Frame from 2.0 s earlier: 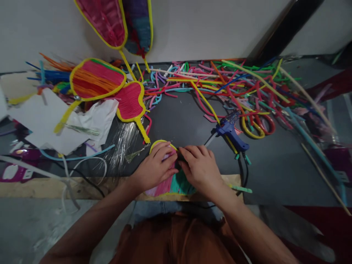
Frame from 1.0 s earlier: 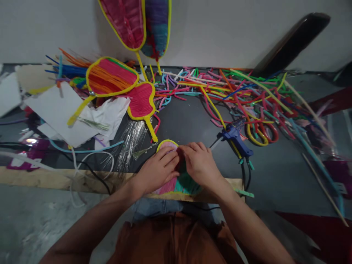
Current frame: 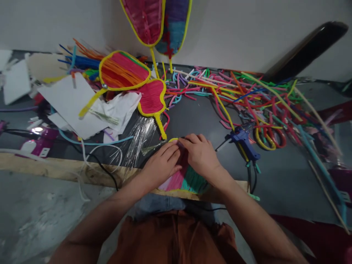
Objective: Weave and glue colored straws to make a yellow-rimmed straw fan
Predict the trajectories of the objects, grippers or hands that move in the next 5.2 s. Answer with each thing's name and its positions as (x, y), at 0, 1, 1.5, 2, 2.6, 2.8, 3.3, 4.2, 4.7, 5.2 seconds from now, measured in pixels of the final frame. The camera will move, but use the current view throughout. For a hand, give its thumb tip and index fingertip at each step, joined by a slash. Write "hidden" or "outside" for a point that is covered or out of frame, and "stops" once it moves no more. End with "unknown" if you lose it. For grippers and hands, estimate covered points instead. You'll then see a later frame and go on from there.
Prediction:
yellow-rimmed pink and teal fan: (180, 173) (188, 173) (199, 171) (196, 170) (192, 170) (192, 170) (199, 173) stops
blue hot glue gun: (241, 140) (240, 138) (251, 140) (245, 140) (237, 139) (248, 127) (246, 140) (222, 145) stops
left hand: (182, 165)/(181, 152) (183, 171)/(180, 153) (190, 169)/(191, 151) (190, 169)/(194, 158) (192, 140)/(193, 124) (188, 128)/(191, 119) (200, 180)/(200, 158) (201, 179)/(200, 163) stops
right hand: (189, 147)/(179, 140) (239, 147)/(243, 133) (249, 148)/(252, 132) unknown

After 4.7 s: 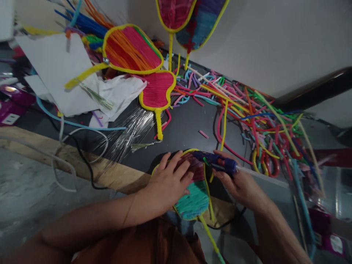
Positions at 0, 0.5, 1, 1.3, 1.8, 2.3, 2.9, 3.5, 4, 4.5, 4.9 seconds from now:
blue hot glue gun: (219, 163) (221, 162) (221, 162) (225, 162) (220, 162) (229, 164) (229, 175) (244, 161) (241, 158) stops
right hand: (217, 171)/(211, 155) (217, 170)/(214, 149) (218, 169)/(213, 151) (222, 171)/(218, 154) (220, 171)/(215, 156) (226, 172)/(221, 156) (227, 182)/(226, 166) (252, 167)/(248, 151) (201, 147)/(189, 149) (201, 149)/(190, 151) (203, 148)/(191, 148)

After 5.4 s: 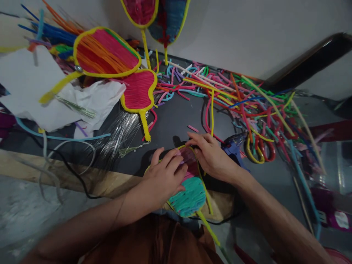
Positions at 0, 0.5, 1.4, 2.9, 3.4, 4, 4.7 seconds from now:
yellow-rimmed pink and teal fan: (180, 180) (180, 183) (184, 197) (188, 195) (188, 193) (181, 185) (172, 173)
blue hot glue gun: (233, 148) (233, 148) (233, 148) (233, 148) (233, 148) (230, 154) (248, 160)
left hand: (185, 184)/(186, 169) (178, 160)/(177, 150) (199, 158)/(188, 164) (191, 160)/(187, 153) (177, 148)/(162, 158) (193, 233)/(211, 218) (161, 214)/(189, 205)
right hand: (196, 150)/(185, 134) (191, 153)/(186, 133) (205, 165)/(209, 137) (207, 157)/(202, 149) (211, 154)/(207, 146) (224, 164)/(237, 145) (260, 171)/(263, 153)

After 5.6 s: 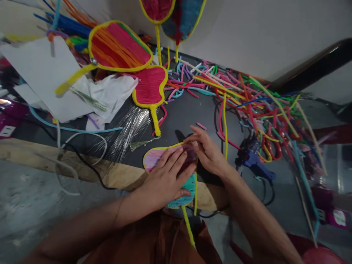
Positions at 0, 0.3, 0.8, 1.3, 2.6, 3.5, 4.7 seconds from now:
left hand: (189, 194)/(194, 164) (189, 193)/(193, 165) (189, 193)/(191, 164) (188, 193)/(192, 164) (188, 190)/(191, 159) (187, 206)/(191, 176) (188, 212)/(206, 175)
right hand: (194, 144)/(190, 128) (193, 145)/(189, 128) (183, 147)/(176, 126) (198, 145)/(195, 123) (208, 167)/(214, 143) (210, 196)/(217, 171) (201, 211)/(200, 208)

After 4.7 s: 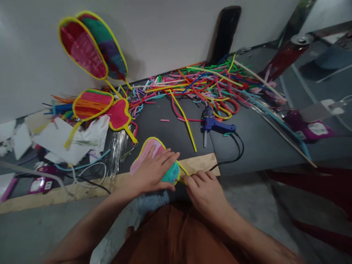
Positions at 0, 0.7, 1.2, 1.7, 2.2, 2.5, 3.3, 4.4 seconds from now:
yellow-rimmed pink and teal fan: (156, 164) (160, 179) stops
blue hot glue gun: (213, 123) (213, 123) (213, 123) (213, 123) (212, 123) (216, 120) (201, 155) (198, 155)
left hand: (176, 188)/(179, 155) (167, 159)/(171, 153) (166, 158)/(171, 158) (166, 158)/(170, 159) (165, 158)/(169, 158) (164, 158)/(168, 158) (164, 162)/(168, 155) (165, 162)/(169, 153)
right hand: (188, 184)/(185, 181) (194, 158)/(191, 160) (181, 157)/(175, 152) (181, 159)/(175, 157) (220, 130)/(217, 116) (225, 130)/(220, 112) (206, 161)/(201, 164) (200, 160)/(196, 162)

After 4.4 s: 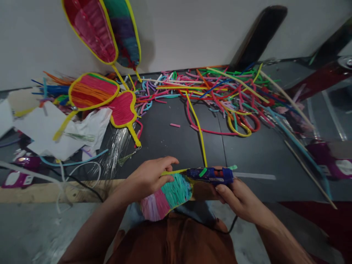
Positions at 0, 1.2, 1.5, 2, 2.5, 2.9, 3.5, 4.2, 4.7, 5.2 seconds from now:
yellow-rimmed pink and teal fan: (165, 194) (165, 194) (164, 194) (160, 193) (160, 193) (160, 192) (161, 192) (160, 192) (159, 191) (159, 189)
blue hot glue gun: (213, 176) (218, 179) (218, 181) (270, 151) (249, 152) stops
left hand: (172, 177)/(178, 165) (170, 174)/(176, 163) (170, 174)/(175, 163) (165, 171)/(170, 160) (165, 172)/(171, 164) (165, 171)/(172, 167) (166, 172)/(172, 165) (165, 171)/(171, 167) (163, 169)/(167, 164) (162, 167)/(163, 161)
right hand: (216, 184)/(207, 181) (223, 190)/(224, 200) (222, 191)/(215, 189) (261, 161)/(272, 141) (209, 169)/(200, 159) (184, 177)/(182, 167) (185, 171)/(182, 169) (187, 173)/(182, 171) (183, 174)/(178, 170) (187, 169)/(177, 167)

